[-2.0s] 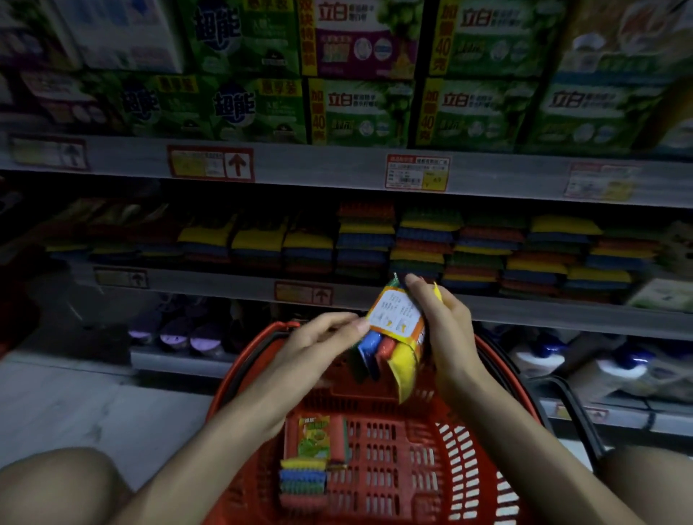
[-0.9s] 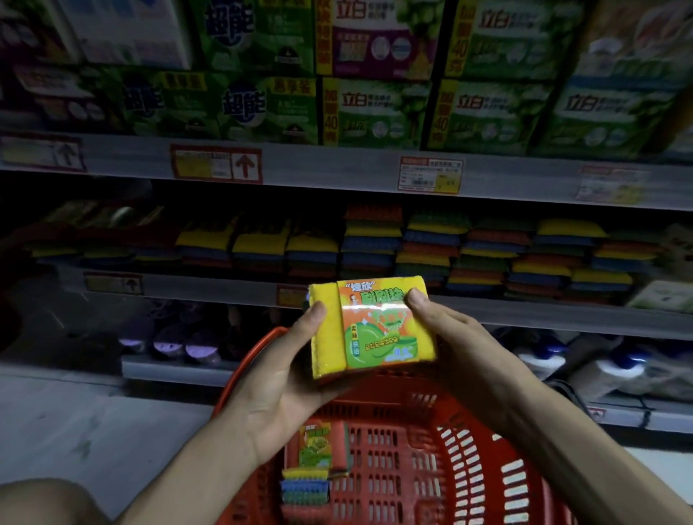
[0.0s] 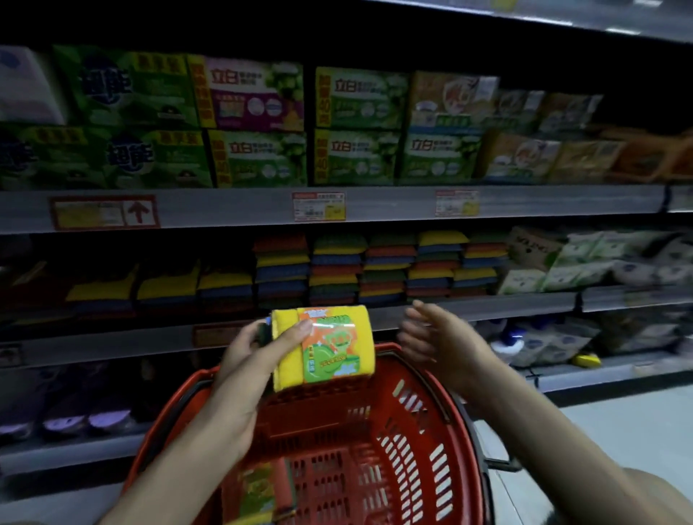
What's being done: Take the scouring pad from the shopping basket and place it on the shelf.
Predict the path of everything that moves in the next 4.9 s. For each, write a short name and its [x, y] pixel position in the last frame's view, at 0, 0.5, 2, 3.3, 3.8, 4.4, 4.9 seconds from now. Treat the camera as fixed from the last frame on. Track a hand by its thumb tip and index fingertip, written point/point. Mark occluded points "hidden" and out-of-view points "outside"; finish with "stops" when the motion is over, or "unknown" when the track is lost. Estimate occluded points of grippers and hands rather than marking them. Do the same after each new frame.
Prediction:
multicolor scouring pad pack with yellow face: [322, 346] [353, 318] [374, 319] [360, 318] [355, 315] [339, 316] [340, 313]
left hand: [314, 327]/[300, 319] [343, 303]/[329, 288] [371, 304]/[358, 294] [348, 304]/[345, 295] [346, 302]/[338, 292] [327, 303]/[322, 294] [327, 300]/[323, 290]
right hand: [411, 305]/[409, 319] [427, 274]/[422, 286] [474, 270]/[467, 268] [452, 269]/[445, 272] [439, 274]/[440, 282] [402, 276]/[402, 284] [402, 275]/[407, 282]

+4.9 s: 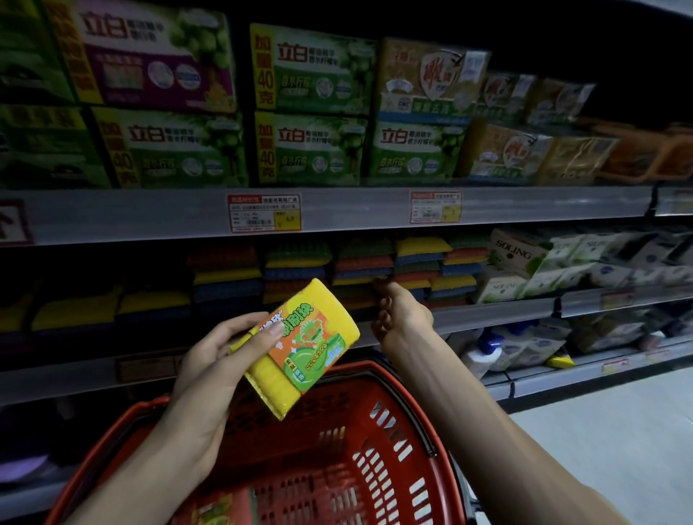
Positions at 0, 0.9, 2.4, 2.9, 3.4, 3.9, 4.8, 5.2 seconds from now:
multicolor scouring pad pack with yellow face: [298, 347] [235, 344] hidden hidden hidden [100, 400] [149, 402] [178, 415]
left hand: [280, 333]/[277, 317] [212, 327]/[214, 315] unknown
right hand: [375, 288]/[380, 298] [327, 302]/[338, 314] [266, 315]/[269, 320] [245, 304]/[245, 316] unknown

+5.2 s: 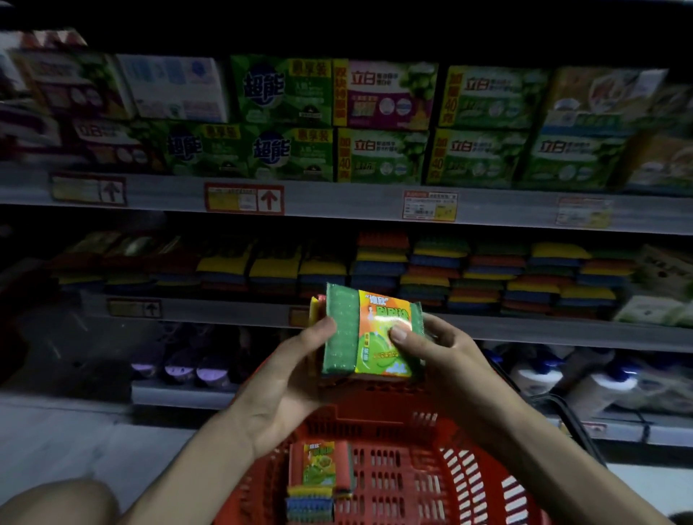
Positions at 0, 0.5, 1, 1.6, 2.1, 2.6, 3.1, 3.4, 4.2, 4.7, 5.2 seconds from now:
multicolor scouring pad pack with yellow face: [369, 334] [354, 321] [357, 315] [313, 285] [318, 263] [321, 256] [324, 251] [323, 250] [321, 251] [324, 251] [328, 250]
left hand: [351, 329]/[364, 322] [366, 345]/[338, 301] [374, 368]/[354, 295] [290, 300]/[282, 286] [285, 298]/[284, 278] [291, 293]/[287, 263] [296, 288]/[303, 267] [299, 285]/[305, 265] [294, 274]/[289, 266] [300, 279]/[301, 273] [301, 280]/[302, 281]
right hand: [393, 337]/[389, 318] [386, 327]/[398, 287] [362, 307]/[348, 292] [342, 301]/[343, 304] [326, 308]/[342, 276] [328, 301]/[346, 265] [333, 293]/[354, 259] [321, 280]/[349, 256] [341, 284]/[345, 269] [341, 282]/[341, 285] [341, 281]/[342, 285]

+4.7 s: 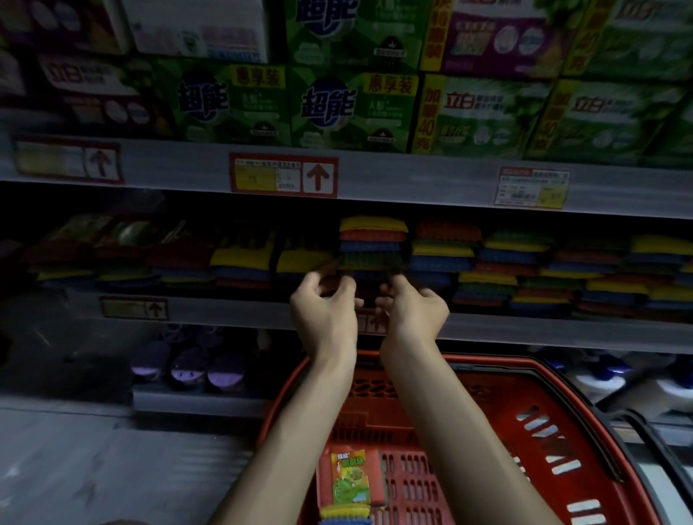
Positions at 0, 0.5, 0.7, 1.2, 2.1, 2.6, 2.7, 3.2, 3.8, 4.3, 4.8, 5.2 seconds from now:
multicolor scouring pad pack with red face: [351, 477] [351, 477] [351, 477] [351, 477] [351, 477] [351, 477] [351, 477] [361, 476] [380, 460] [400, 406] [410, 397] [405, 372]
multicolor scouring pad pack with red face: [345, 516] [345, 516] [345, 516] [345, 516] outside [403, 485] [444, 487] [499, 459] [480, 461] [492, 492] outside [518, 485]
left hand: [343, 277]/[345, 271] [345, 279]/[344, 280] [345, 279]/[344, 281] [350, 340]/[348, 319] [312, 495]/[315, 469] [346, 475]/[345, 451] [365, 468]/[366, 439] [363, 512]/[356, 444] [399, 500]/[363, 441] [412, 465]/[370, 385] [434, 439]/[400, 382] [424, 431]/[381, 325]
right hand: [394, 282]/[399, 287] [393, 279]/[397, 285] [395, 276]/[399, 285] [383, 322]/[386, 320] outside/[330, 505] [418, 507]/[422, 458] [452, 510]/[452, 452] [511, 502]/[507, 427] [495, 496]/[476, 456] [460, 451]/[451, 434] [445, 432]/[445, 439] [487, 373]/[461, 376]

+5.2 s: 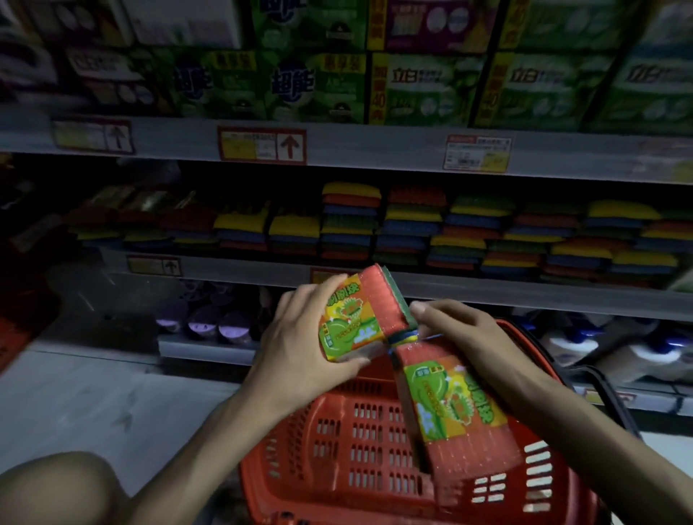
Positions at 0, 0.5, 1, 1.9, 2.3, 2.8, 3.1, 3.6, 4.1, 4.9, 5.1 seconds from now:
multicolor scouring pad pack with red face: [363, 314] [354, 314] [303, 275] [257, 218] [273, 204] [288, 204] [291, 208] stops
multicolor scouring pad pack with red face: [452, 407] [443, 414] [384, 400] [220, 369] [238, 325] [263, 300] [269, 296] [268, 291] [259, 292] [275, 300] [277, 305]
left hand: [372, 358]/[344, 274] [313, 331]/[323, 283] [272, 309]/[276, 286] [228, 246]/[228, 241] [251, 259]/[249, 222] [258, 261]/[255, 216] [267, 242]/[256, 219] [271, 240]/[257, 218] [270, 239]/[266, 217] [264, 253]/[262, 236] [276, 285]/[279, 277]
right hand: [415, 307]/[404, 315] [405, 324]/[398, 305] [380, 296]/[384, 270] [274, 294]/[277, 244] [284, 267]/[294, 222] [289, 245]/[316, 213] [299, 241]/[320, 214] [306, 241]/[321, 214] [299, 240]/[318, 214] [326, 250]/[319, 236] [333, 250]/[321, 243]

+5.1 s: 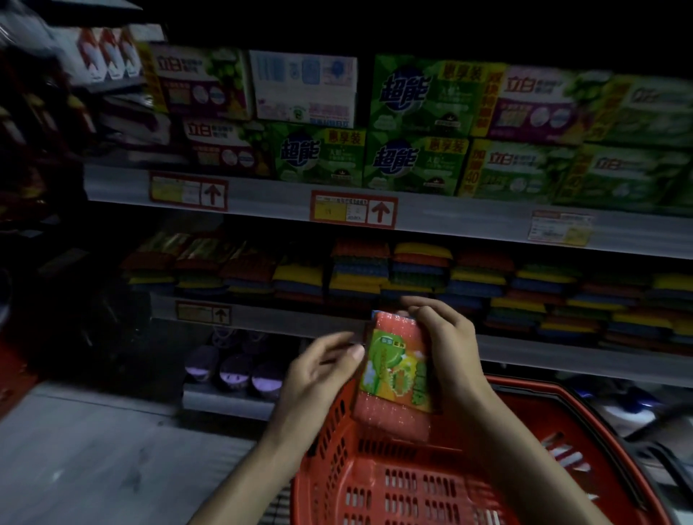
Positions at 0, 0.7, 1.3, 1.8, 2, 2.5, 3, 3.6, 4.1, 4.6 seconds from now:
multicolor scouring pad pack with red face: [395, 375] [447, 393] [487, 400] [474, 403] [431, 372] [312, 324] [267, 284] [293, 261] [299, 255] [302, 256]
left hand: [370, 348]/[362, 337] [440, 408]/[431, 381] [445, 379]/[414, 349] [468, 414]/[456, 391] [432, 384]/[416, 367] [285, 337]/[290, 338] [239, 301]/[243, 304] [270, 298]/[263, 271] [278, 292]/[270, 260] [280, 288]/[270, 262]
right hand: [413, 311]/[400, 303] [483, 390]/[468, 340] [518, 383]/[513, 344] [509, 356]/[486, 328] [499, 357]/[499, 324] [345, 396]/[343, 343] [292, 362]/[302, 303] [299, 321]/[322, 271] [306, 306]/[328, 266] [307, 297]/[337, 265]

